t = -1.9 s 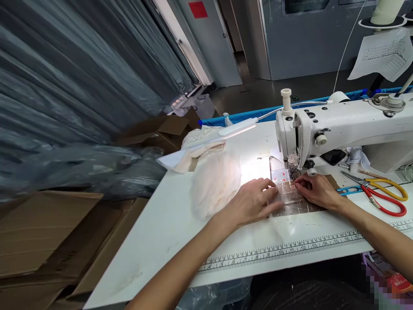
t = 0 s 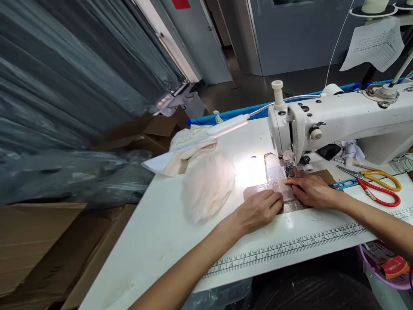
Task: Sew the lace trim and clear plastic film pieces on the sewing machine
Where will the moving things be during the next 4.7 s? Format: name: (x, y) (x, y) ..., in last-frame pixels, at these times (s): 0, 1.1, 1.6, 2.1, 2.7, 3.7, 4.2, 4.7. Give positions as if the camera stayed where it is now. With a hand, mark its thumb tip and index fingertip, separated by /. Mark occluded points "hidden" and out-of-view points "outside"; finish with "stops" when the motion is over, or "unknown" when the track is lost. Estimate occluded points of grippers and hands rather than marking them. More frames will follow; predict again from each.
sheer translucent fabric piece: (274, 191) (284, 190) stops
left hand: (281, 206)/(282, 204) (281, 194)/(282, 195) (286, 201)/(291, 201) (288, 201)/(288, 203) (289, 203)/(290, 205) (284, 199)/(284, 203) (285, 200)/(286, 203) (287, 202)/(288, 204)
right hand: (292, 187)/(283, 185) (301, 198)/(290, 202) (299, 202)/(286, 206) (299, 192)/(287, 193) (301, 189)/(287, 186) stops

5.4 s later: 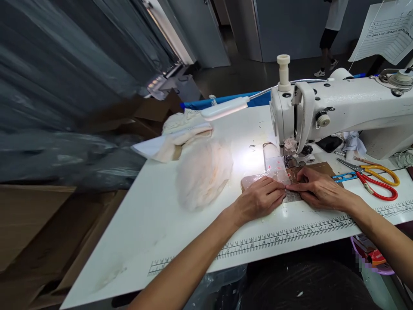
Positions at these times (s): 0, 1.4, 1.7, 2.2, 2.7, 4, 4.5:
left hand: (285, 193)/(286, 195) (285, 189)/(285, 192) (285, 189)/(286, 191) (285, 189)/(288, 190) (285, 190)/(288, 191) (281, 183)/(284, 171) (281, 182)/(285, 171)
right hand: (300, 191)/(284, 190) (300, 182)/(286, 180) (298, 181)/(286, 178) (298, 181)/(285, 176) (301, 182)/(287, 177) (300, 186)/(285, 184) (299, 186)/(285, 184)

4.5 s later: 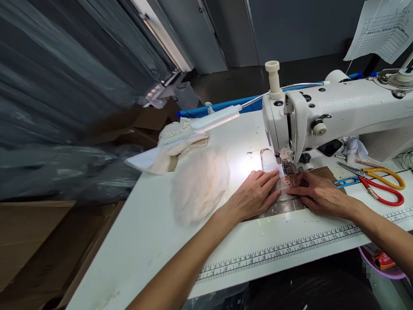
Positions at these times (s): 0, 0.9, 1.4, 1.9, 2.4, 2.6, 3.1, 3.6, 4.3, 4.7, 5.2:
sheer translucent fabric piece: (282, 185) (279, 180) (279, 177) (279, 173) (279, 176) (279, 174) (279, 175) (278, 175) (277, 175) (269, 176) (276, 169)
left hand: (280, 191)/(284, 179) (281, 182)/(283, 170) (281, 182)/(283, 170) (279, 180)/(280, 176) (283, 190)/(284, 195) (283, 190)/(284, 194) (281, 192)/(282, 196) (281, 193)/(284, 196) (276, 200)/(284, 197) (264, 175)/(270, 175) (282, 189)/(286, 180)
right hand: (300, 194)/(285, 193) (296, 189)/(283, 184) stops

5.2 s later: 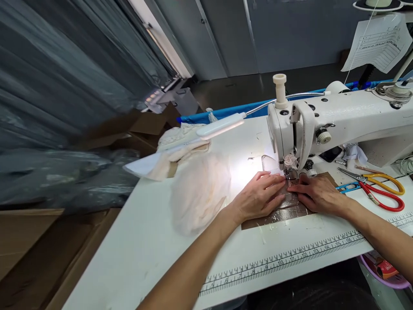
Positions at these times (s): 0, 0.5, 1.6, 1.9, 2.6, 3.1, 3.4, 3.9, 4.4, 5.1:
left hand: (285, 195)/(289, 185) (283, 194)/(288, 187) (281, 194)/(287, 189) (281, 192)/(286, 186) (281, 187)/(284, 181) (276, 179)/(278, 183) (282, 185)/(285, 188) (284, 188)/(287, 190) (285, 195)/(289, 191) (283, 198)/(290, 192)
right hand: (296, 192)/(286, 189) (300, 183)/(290, 182) (295, 193)/(286, 188) (295, 192)/(286, 185) (303, 180)/(296, 185) (296, 190)/(285, 184) (296, 196)/(284, 190) (297, 196)/(285, 194) (298, 193)/(287, 190) (297, 191)/(287, 187)

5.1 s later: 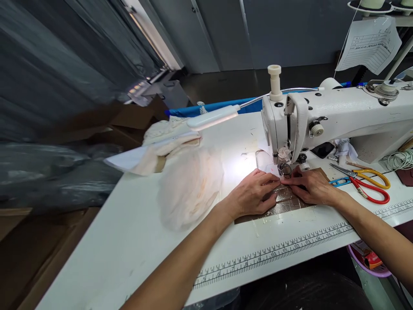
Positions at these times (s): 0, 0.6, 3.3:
left hand: (276, 192)/(284, 187) (275, 194)/(281, 186) (281, 186)/(273, 165)
right hand: (291, 186)/(280, 182) (288, 186)/(280, 182) (298, 153)/(304, 158)

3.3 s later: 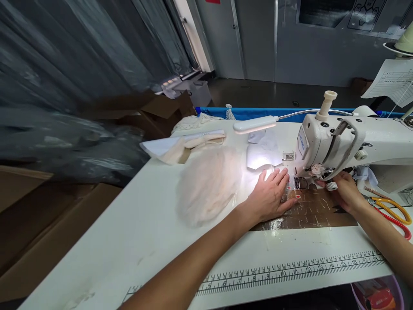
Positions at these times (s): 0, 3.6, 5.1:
sheer translucent fabric piece: (288, 183) (296, 217) (287, 217)
left hand: (299, 200)/(291, 177) (301, 211)/(283, 207) (287, 166)/(287, 163)
right hand: (320, 169)/(325, 176) (350, 240)/(326, 221) (306, 197)/(298, 196)

